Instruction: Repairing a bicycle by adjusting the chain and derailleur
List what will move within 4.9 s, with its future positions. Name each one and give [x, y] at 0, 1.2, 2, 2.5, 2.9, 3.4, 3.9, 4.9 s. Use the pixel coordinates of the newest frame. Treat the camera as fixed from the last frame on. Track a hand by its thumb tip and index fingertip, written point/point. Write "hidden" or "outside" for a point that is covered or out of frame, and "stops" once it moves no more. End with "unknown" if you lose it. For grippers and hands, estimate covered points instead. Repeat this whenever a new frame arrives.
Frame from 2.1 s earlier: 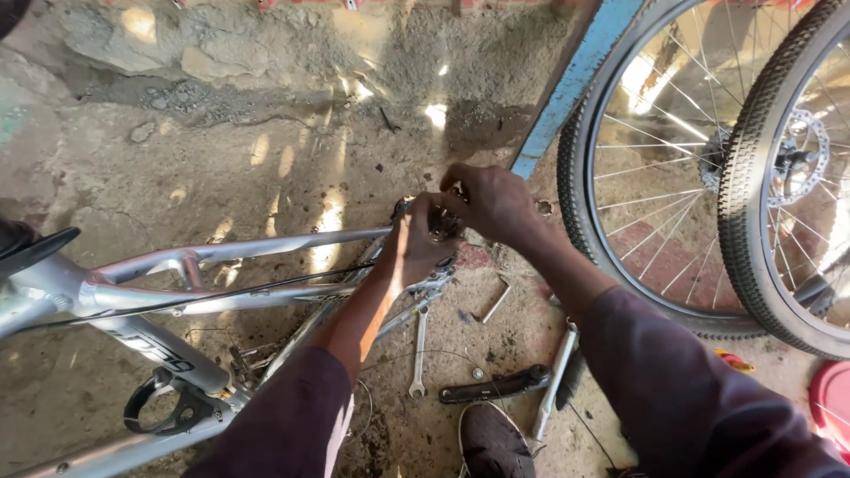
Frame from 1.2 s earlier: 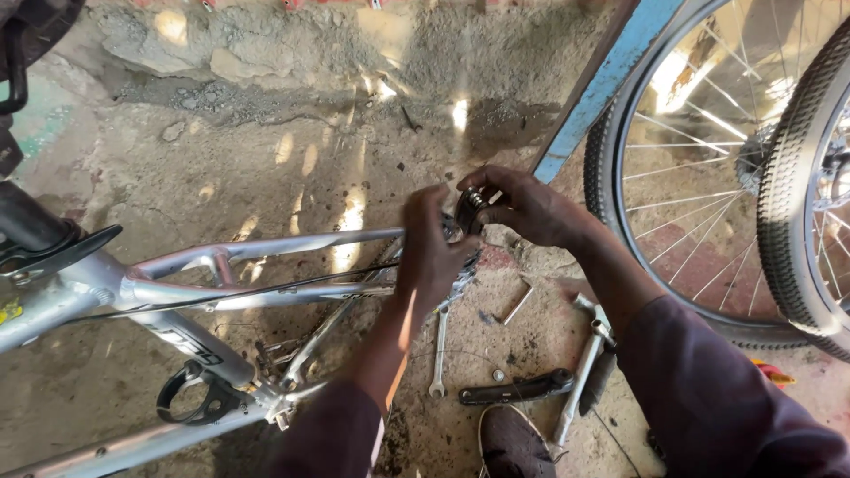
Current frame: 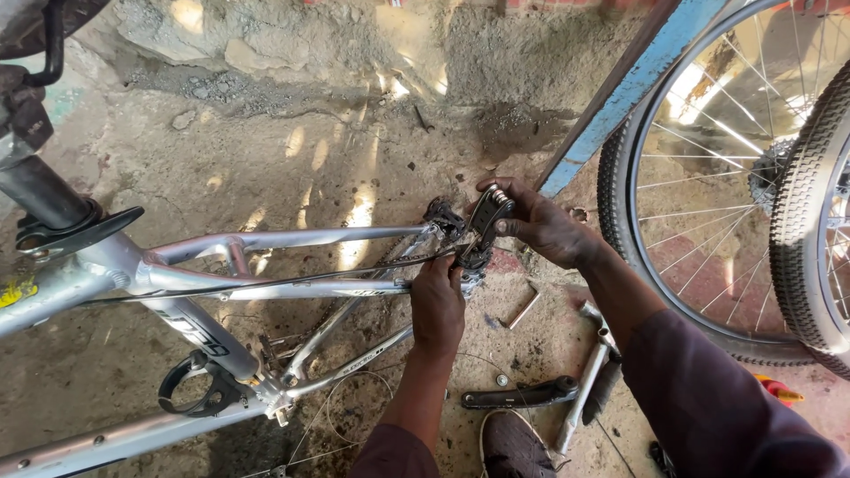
folding hex key multi-tool: [490, 212] [496, 217] [494, 208] [487, 204] [481, 220] [486, 214] [488, 213] [490, 232]
right hand: [492, 227]/[478, 186] [478, 235]/[481, 203] [480, 227]/[484, 208] [461, 203]/[478, 188] [485, 233]/[466, 206] [476, 202]/[483, 200] [474, 221]/[475, 207] [486, 213]/[491, 243]

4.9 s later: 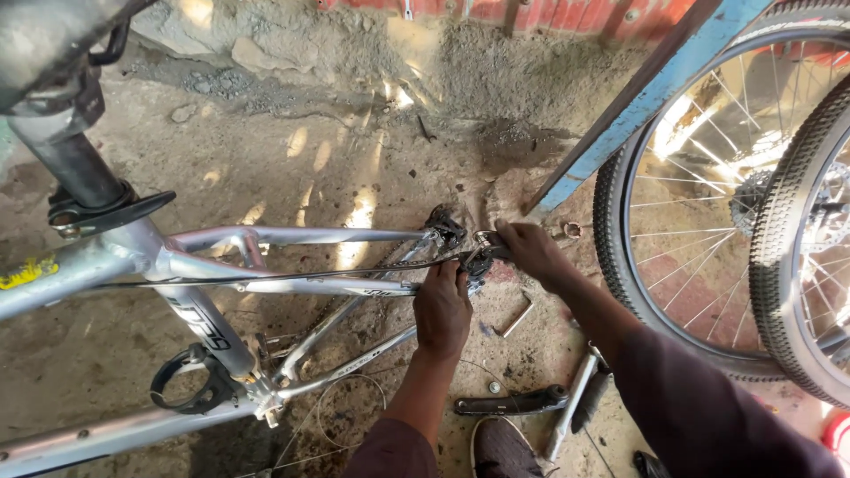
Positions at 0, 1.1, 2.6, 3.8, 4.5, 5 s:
folding hex key multi-tool: [494, 244] [507, 261] [501, 279] [562, 257] [509, 285] [509, 287]
left hand: [463, 276]/[459, 268] [465, 277]/[461, 271] [466, 279]/[463, 273] [472, 292]/[462, 269] [477, 307]/[453, 266] [475, 307]/[451, 267]
right hand: [492, 226]/[494, 256] [506, 241]/[509, 257] [489, 255]/[480, 257] [545, 218]/[551, 225] [490, 276]/[489, 267] [489, 277]/[488, 271]

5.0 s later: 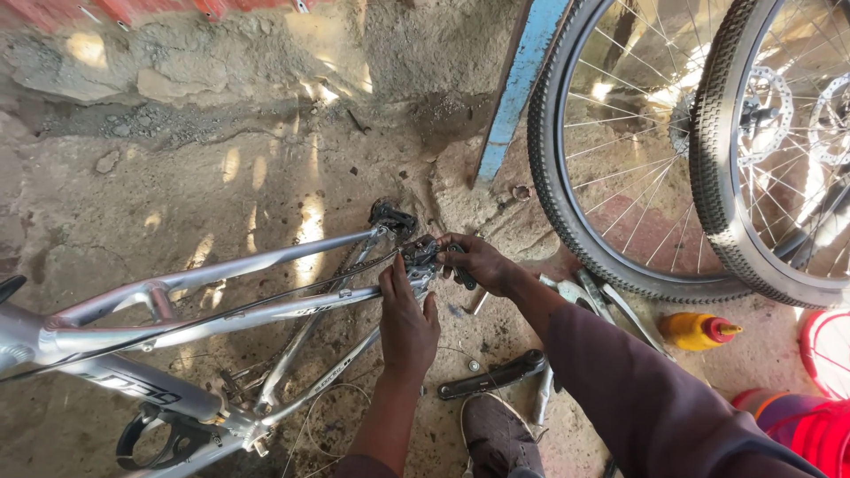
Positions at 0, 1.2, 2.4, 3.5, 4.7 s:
folding hex key multi-tool: [461, 266] [477, 282] [466, 230] [463, 227] [440, 235]
left hand: [428, 293]/[397, 259] [445, 300]/[422, 279] [402, 340]/[387, 340] [403, 345]/[387, 337] [395, 351]/[378, 338]
right hand: [440, 260]/[438, 254] [462, 254]/[454, 259] [454, 238]/[454, 235] [466, 240]/[454, 217] [440, 202]/[419, 209]

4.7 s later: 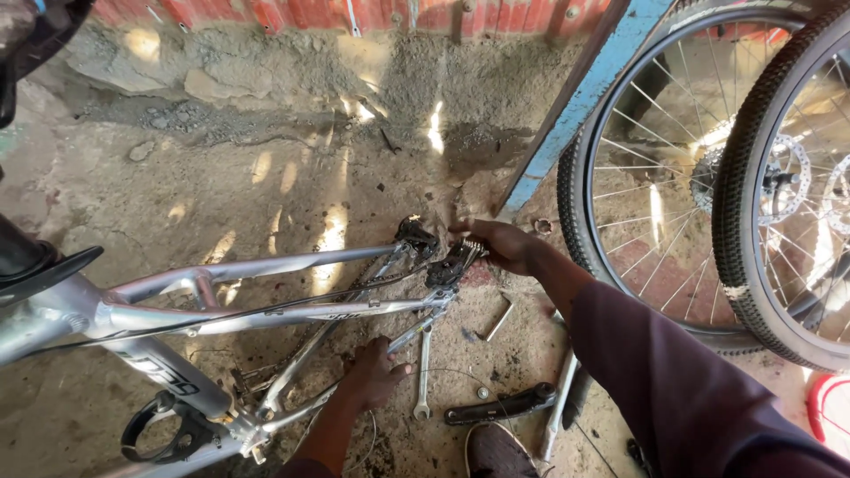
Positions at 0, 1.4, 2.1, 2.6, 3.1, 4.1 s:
folding hex key multi-tool: [465, 255] [439, 239] [495, 260] [447, 236] [446, 237] [491, 224]
right hand: [469, 223]/[446, 227] [423, 253]/[432, 230] [506, 258]/[504, 259] [428, 248]/[444, 240] [443, 254]/[438, 234] [476, 234]/[481, 215]

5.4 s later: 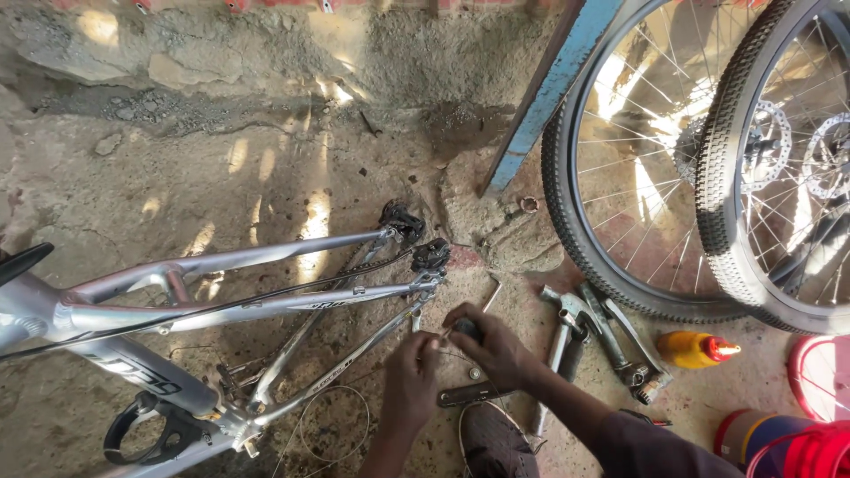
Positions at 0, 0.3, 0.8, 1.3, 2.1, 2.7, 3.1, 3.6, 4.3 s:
folding hex key multi-tool: [464, 329] [478, 241] [464, 233] [463, 239] [459, 244] [456, 221] [446, 215] [451, 220] [457, 223]
left hand: [427, 342]/[434, 348] [379, 358]/[350, 342] [382, 362]/[359, 340] [382, 363]/[356, 337] [390, 369]/[357, 333] [385, 368]/[360, 337] stops
right hand: [452, 333]/[446, 330] [465, 244]/[468, 242] [454, 242]/[457, 239] [453, 241]/[457, 238] [444, 254]/[446, 228] [433, 201]/[433, 213] [438, 201]/[432, 213] [439, 216]/[444, 230] [435, 222]/[440, 235]

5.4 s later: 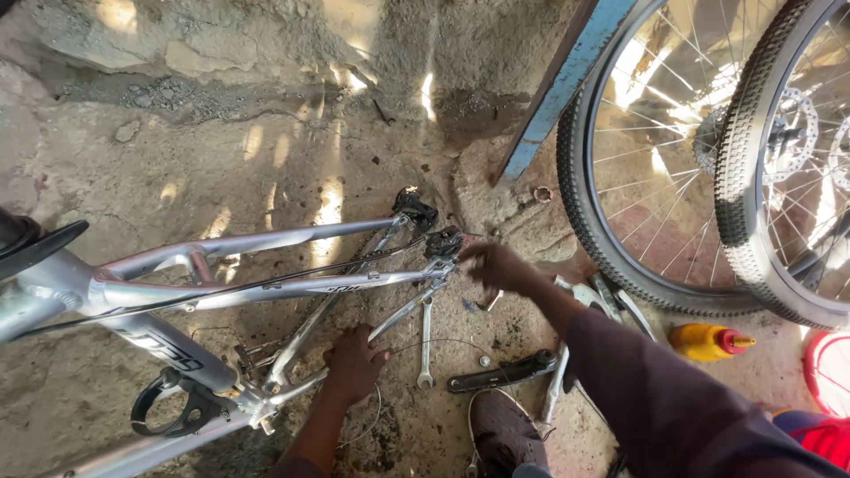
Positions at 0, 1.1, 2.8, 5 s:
left hand: [384, 356]/[372, 336] outside outside outside
right hand: [467, 270]/[457, 260] [429, 324]/[424, 305] outside [194, 336]/[197, 321]

